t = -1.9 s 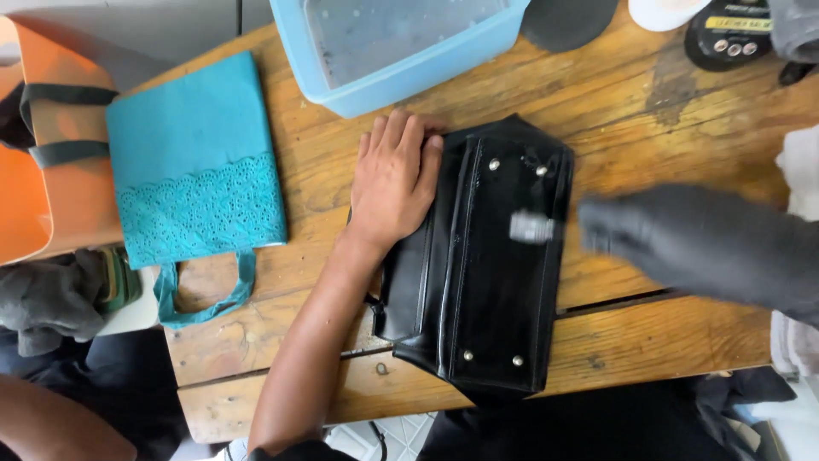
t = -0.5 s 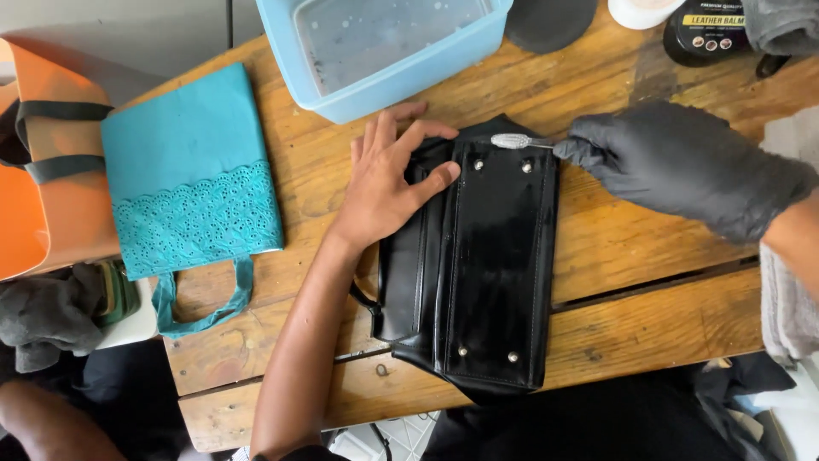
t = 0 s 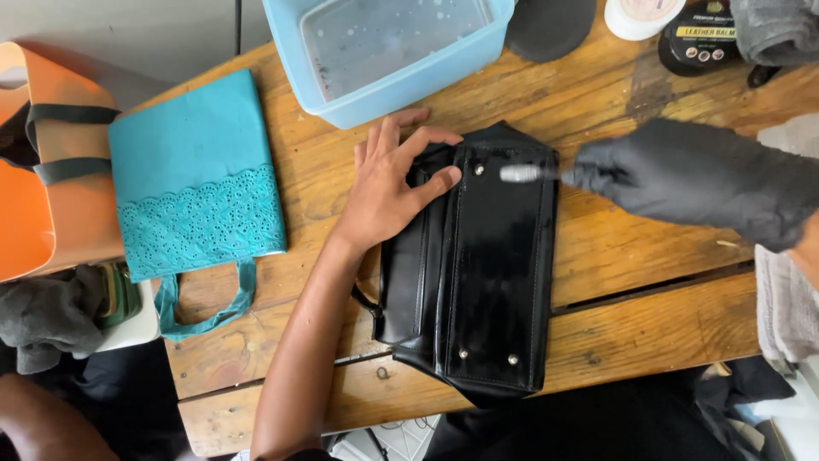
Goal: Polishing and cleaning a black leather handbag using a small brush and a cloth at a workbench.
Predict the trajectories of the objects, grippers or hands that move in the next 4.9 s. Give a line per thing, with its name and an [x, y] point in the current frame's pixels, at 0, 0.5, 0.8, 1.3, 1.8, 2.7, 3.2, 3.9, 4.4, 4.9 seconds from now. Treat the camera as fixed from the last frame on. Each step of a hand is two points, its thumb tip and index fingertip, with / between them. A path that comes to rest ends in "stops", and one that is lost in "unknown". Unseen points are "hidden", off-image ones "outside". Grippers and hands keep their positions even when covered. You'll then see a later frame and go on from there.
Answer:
clear-handled toothbrush: [553, 174] [533, 152] [557, 138] [558, 136] [535, 128] [512, 142] [520, 143] [530, 156] [509, 135] [547, 146]
left hand: [455, 171]/[459, 145] [455, 172]/[458, 146] [454, 173]/[456, 144] [454, 172]/[456, 146] [452, 172]/[452, 147] [455, 170]/[450, 151] [453, 173]/[444, 159] stops
right hand: [579, 184]/[607, 205] [544, 161]/[595, 184] [592, 153]/[585, 121] [602, 152]/[576, 120] [574, 150]/[550, 118] [548, 159]/[521, 128] [552, 161]/[531, 128] [568, 176]/[543, 161] [550, 153]/[517, 126] [586, 166]/[560, 140]

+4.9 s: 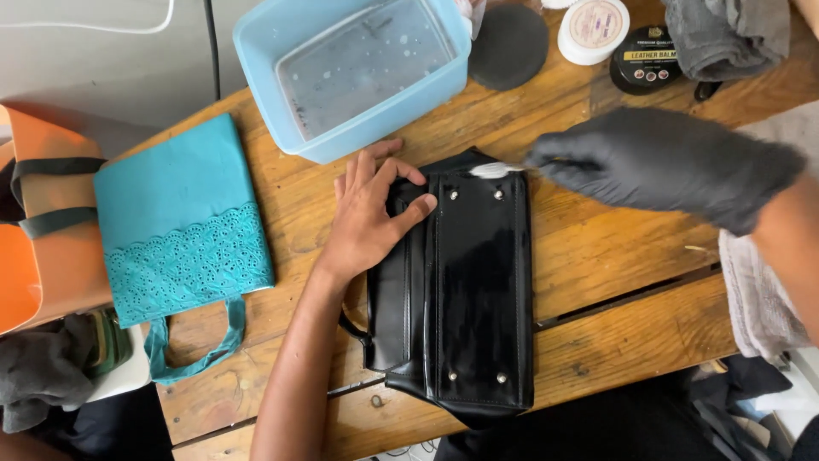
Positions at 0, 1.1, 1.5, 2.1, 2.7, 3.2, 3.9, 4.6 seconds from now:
black leather handbag: [452, 287] [453, 284] [448, 309] [453, 283] [449, 296] [499, 288] stops
clear-handled toothbrush: [518, 168] [552, 190] [463, 287] [522, 352] [564, 319] [688, 287] [647, 266] [466, 171]
light grey towel: [765, 262] [765, 262] [765, 262] [765, 262] [765, 262] [765, 262] [795, 192] [714, 327]
left hand: [430, 201]/[422, 189] [433, 199]/[427, 186] [417, 209]/[435, 181] [412, 203]/[424, 161] [392, 189]/[417, 156] [719, 409]/[638, 313] [694, 368]/[619, 365] [516, 244]/[509, 211]
right hand: [556, 185]/[530, 161] [572, 183]/[601, 191] [491, 295]/[465, 277] [538, 342]/[499, 318] [557, 326]/[527, 270] [659, 320]/[659, 305] [753, 208]/outside [689, 334]/[731, 230]

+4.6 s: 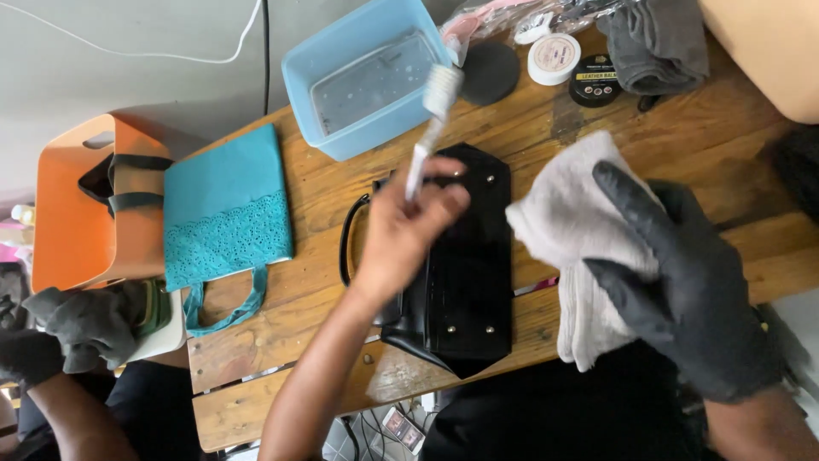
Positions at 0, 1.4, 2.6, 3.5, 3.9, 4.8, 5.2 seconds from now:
black leather handbag: [448, 266] [423, 263] [429, 252] [433, 252] [437, 271] [432, 243] [429, 278]
clear-handled toothbrush: [426, 138] [374, 130] [383, 132] [383, 126] [384, 133] [376, 123] [377, 131]
light grey towel: [589, 237] [502, 211] [421, 372] [485, 317] [470, 210] [362, 314] [460, 201]
left hand: [463, 193]/[461, 172] [375, 154]/[389, 161] [383, 154]/[396, 161] [386, 152]/[397, 153] [389, 156]/[398, 157] [381, 153]/[395, 155] [380, 160]/[398, 163]
right hand: [591, 261]/[605, 172] [488, 202]/[484, 150] [434, 389]/[395, 356] [498, 354]/[462, 303] [451, 215]/[438, 159] [452, 283]/[409, 289] [446, 204]/[436, 154]

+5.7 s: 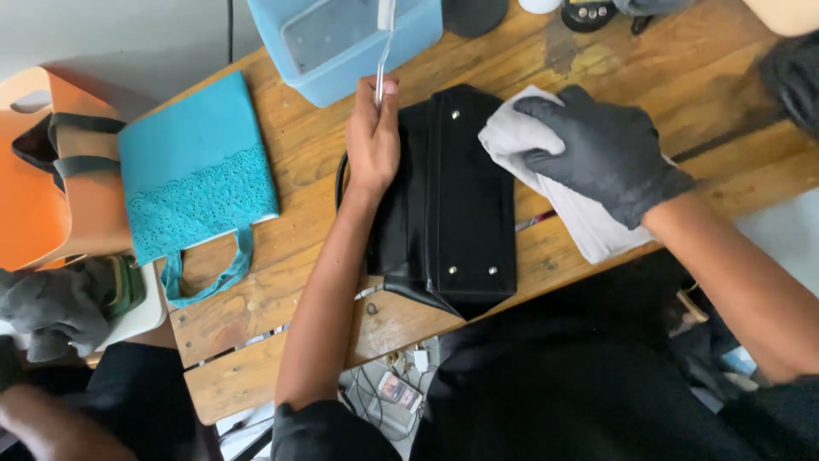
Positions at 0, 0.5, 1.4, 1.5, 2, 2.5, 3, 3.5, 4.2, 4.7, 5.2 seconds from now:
black leather handbag: [442, 202] [444, 198] [435, 181] [430, 166] [418, 197] [435, 189] [436, 196] [434, 197] [460, 198] [460, 198] [436, 227]
clear-handled toothbrush: [383, 54] [392, 63] [374, 48] [385, 57] [389, 57] [388, 57] [386, 56] [381, 52] [432, 34] outside [406, 184]
light grey towel: [550, 173] [522, 309] [468, 294] [456, 257] [501, 181] [557, 109] [654, 171] [681, 76] [722, 122] stops
left hand: [388, 86]/[398, 93] [391, 90]/[398, 99] [383, 79]/[396, 87] [390, 83]/[401, 90] [387, 81]/[401, 90] [388, 81]/[400, 88] [386, 78]/[398, 91] [383, 80]/[397, 94] [454, 91]/[458, 83] [514, 120]/[503, 82] [404, 120]/[382, 126]
right hand: [516, 169]/[518, 121] [523, 306]/[496, 276] [461, 267]/[431, 244] [465, 250]/[422, 217] [487, 208]/[458, 159] [551, 131]/[517, 61] [578, 130]/[558, 97] [566, 109]/[524, 83] [511, 108]/[496, 24] [529, 37]/[511, 41] [437, 193]/[417, 160]

